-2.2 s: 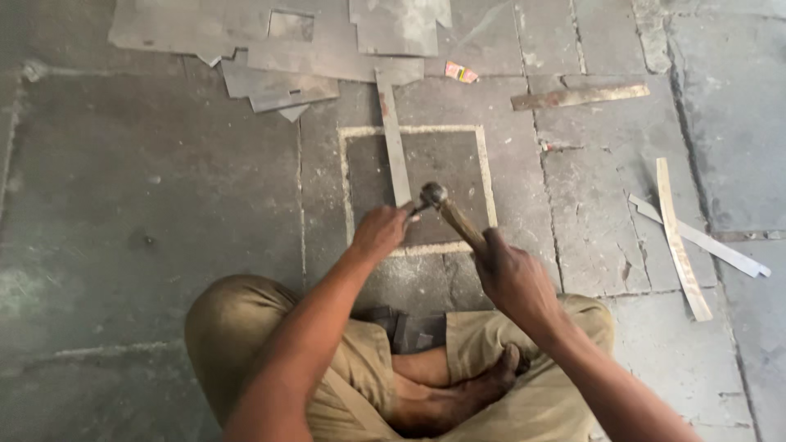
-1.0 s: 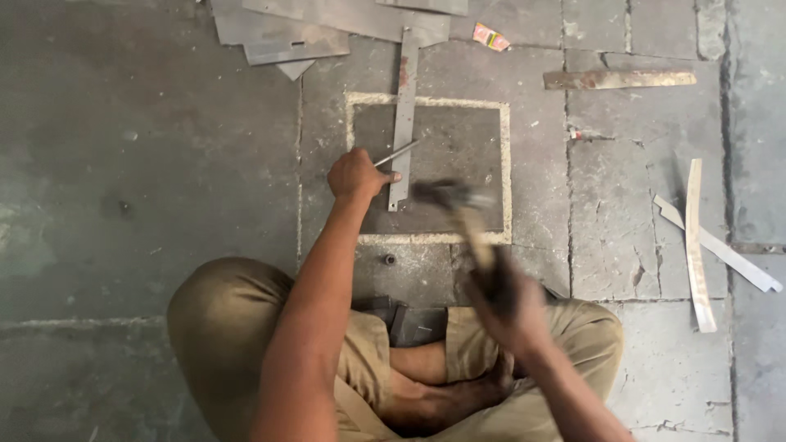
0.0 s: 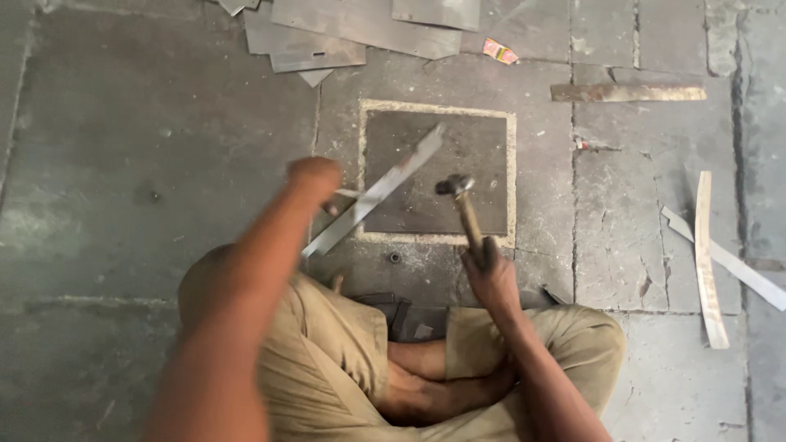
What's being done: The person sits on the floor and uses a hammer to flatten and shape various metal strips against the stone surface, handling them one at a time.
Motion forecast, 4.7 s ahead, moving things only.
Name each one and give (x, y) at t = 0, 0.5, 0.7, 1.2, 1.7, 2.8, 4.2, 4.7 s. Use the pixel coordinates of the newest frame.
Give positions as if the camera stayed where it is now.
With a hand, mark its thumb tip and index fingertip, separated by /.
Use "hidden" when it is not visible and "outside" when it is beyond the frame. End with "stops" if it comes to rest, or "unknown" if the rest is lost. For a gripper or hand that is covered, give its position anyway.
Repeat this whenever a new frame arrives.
ball-peen hammer with wooden handle: (469, 221) (577, 181) (562, 192) (457, 191) (459, 266) (459, 266) (455, 312) (478, 175)
notched metal strip with holes and rust spot: (375, 194) (368, 216) (373, 214) (382, 208) hidden (281, 186) stops
thin pointed metal punch: (348, 193) (391, 142) (398, 147) (401, 149) hidden hidden (560, 168) (560, 168)
metal strip with dark line marking: (705, 260) (705, 260) (705, 260) (705, 260) (705, 260) (656, 230) (337, 195) (331, 182)
left hand: (344, 201)/(326, 186) (399, 171)/(369, 168) (405, 181)/(375, 175) (405, 181)/(374, 173) unknown
right hand: (462, 253)/(476, 253) (531, 220)/(536, 220) (507, 208)/(513, 202) (458, 218)/(473, 214) (650, 258)/(667, 256) (593, 237)/(589, 247) (446, 337)/(451, 331) (473, 228)/(491, 185)

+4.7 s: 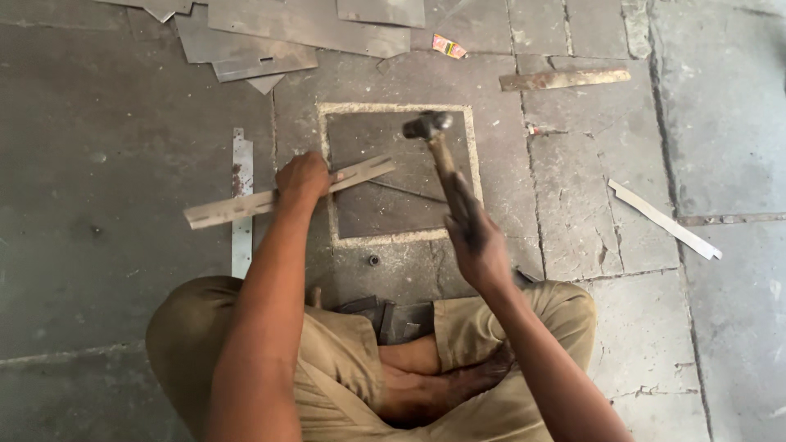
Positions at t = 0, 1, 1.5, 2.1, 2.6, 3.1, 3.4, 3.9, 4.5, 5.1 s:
ball-peen hammer with wooden handle: (447, 172) (425, 181) (422, 171) (457, 175) (438, 186) (437, 185) (446, 213) (465, 273) stops
metal strip with dark line marking: (292, 193) (294, 190) (292, 190) (308, 150) (303, 152) (301, 151) (304, 136) (312, 173) (328, 202) (357, 212)
left hand: (339, 177)/(318, 173) (341, 176)/(319, 172) (344, 176)/(319, 170) (298, 140)/(281, 134) (294, 142)/(272, 136) (293, 140)/(271, 137) (287, 123)/(281, 123) (269, 172)/(272, 164) (301, 183)/(297, 155) (267, 210)/(250, 176)
right hand: (447, 223)/(459, 179) (430, 218)/(431, 182) (427, 208)/(428, 170) (451, 223)/(469, 182) (439, 222)/(445, 184) (436, 219)/(444, 181) (444, 243)/(456, 207) (477, 181)/(452, 186) (474, 238)/(474, 197) (494, 196)/(473, 206)

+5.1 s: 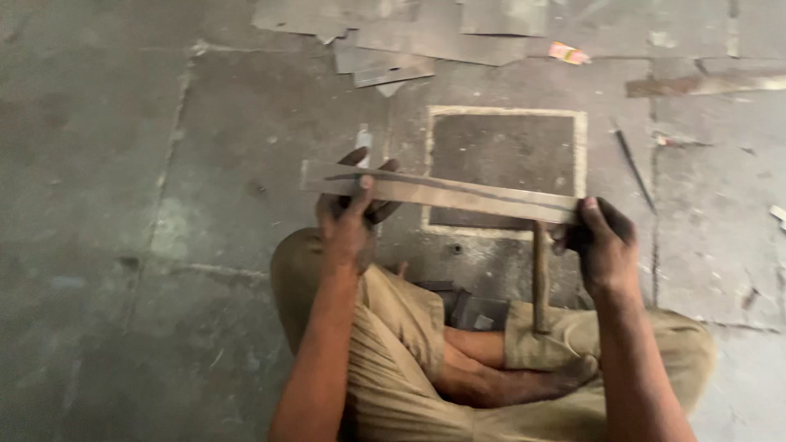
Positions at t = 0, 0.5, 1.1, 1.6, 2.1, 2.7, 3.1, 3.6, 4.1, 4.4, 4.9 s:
ball-peen hammer with wooden handle: (540, 268) (540, 268) (589, 209) (690, 138) (785, 155) (639, 202) (645, 197) (644, 201) (613, 181) (669, 116) (528, 226)
metal strip with dark line marking: (442, 193) (467, 165) (455, 171) (455, 171) (455, 171) (455, 171) (464, 171) (537, 179) stops
short dark steel chisel: (435, 286) (448, 239) (500, 167) (525, 165) (526, 167) (567, 177) (389, 130) (424, 143) (441, 161) (446, 162) (433, 140)
left hand: (368, 177)/(362, 153) (443, 244)/(438, 242) (505, 193)/(497, 181) (532, 179)/(529, 171) (527, 179)/(529, 172) (573, 183)/(567, 172) (403, 139)/(393, 137) (443, 152)/(432, 154) (457, 169)/(449, 168) (462, 168)/(456, 163) (454, 150)/(443, 139)
right hand: (591, 199)/(568, 209) (554, 149)/(548, 158) (552, 239)/(559, 240) (636, 202)/(655, 202) outside (607, 240)/(619, 234) (616, 224)/(627, 220) (616, 221)/(629, 218) (593, 209)/(608, 200) (645, 132)/(651, 133) (520, 258)/(525, 244)

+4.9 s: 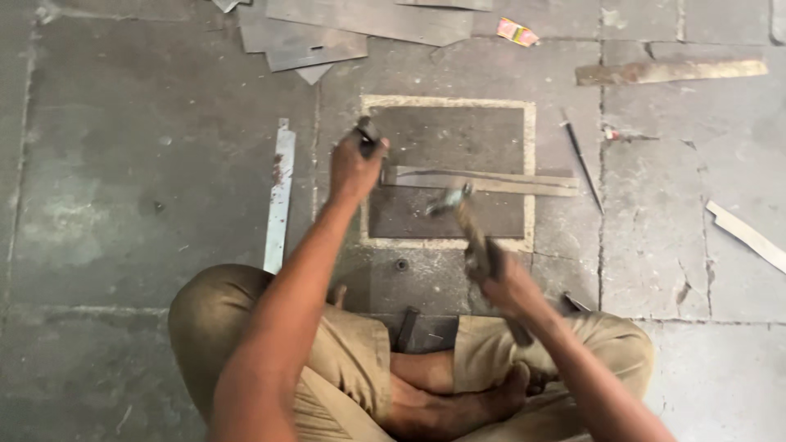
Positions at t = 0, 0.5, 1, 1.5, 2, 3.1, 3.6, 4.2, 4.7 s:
ball-peen hammer with wooden handle: (475, 239) (485, 302) (485, 302) (475, 273) (460, 201) (467, 196) (498, 186) (484, 216) (457, 211)
metal strip with dark line marking: (483, 180) (476, 186) (286, 182) (271, 175) stops
plain metal strip with notched ends: (749, 237) outside (778, 196) (329, 210) (333, 209) (343, 211) (344, 151) (349, 168) (345, 168)
short dark steel chisel: (366, 135) (389, 183) (318, 211) (239, 243) stops
left hand: (392, 146)/(378, 132) (389, 193)/(386, 171) (389, 185)/(380, 143) (372, 193)/(348, 190) (381, 195)/(359, 191) (379, 198)/(356, 196) (370, 152)/(358, 141) (360, 165)/(347, 159) (359, 166)/(348, 160)
right hand: (468, 268)/(472, 249) (717, 236)/(749, 204) (710, 164)/(715, 161) (476, 277)/(490, 259) (468, 216)/(465, 179) (468, 218)/(473, 181) (494, 218)/(514, 176) (481, 237)/(483, 203) (464, 238)/(459, 206)

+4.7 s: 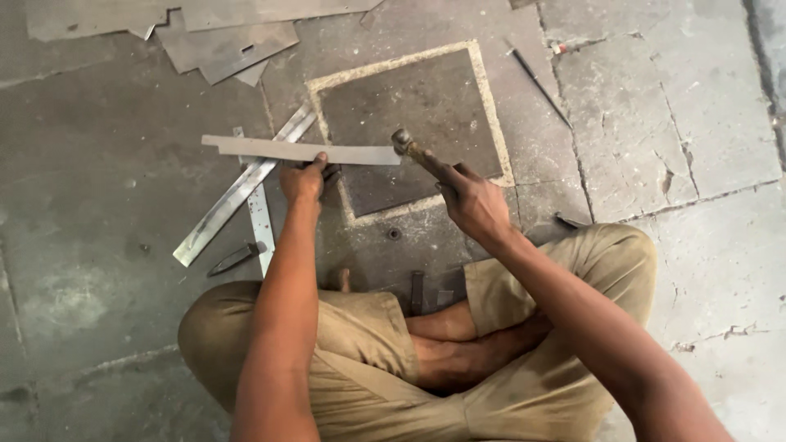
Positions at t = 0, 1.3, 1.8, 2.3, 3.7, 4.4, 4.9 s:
ball-peen hammer with wooden handle: (430, 165) (481, 253) stops
plain metal strip with notched ends: (307, 151) (359, 198) (387, 204) (398, 200) (394, 206) (292, 150) (231, 182)
left hand: (325, 151)/(313, 149) (390, 211)/(388, 204) (390, 213)/(389, 199) (324, 194)/(323, 178) (385, 200)/(384, 196) (321, 160)/(319, 156) (266, 208)/(230, 195)
right hand: (444, 189)/(430, 160) (672, 295)/(701, 249) (537, 208)/(519, 229) (524, 197)/(508, 214) (505, 209)/(488, 213) (478, 219)/(475, 201) (489, 154)/(490, 135)

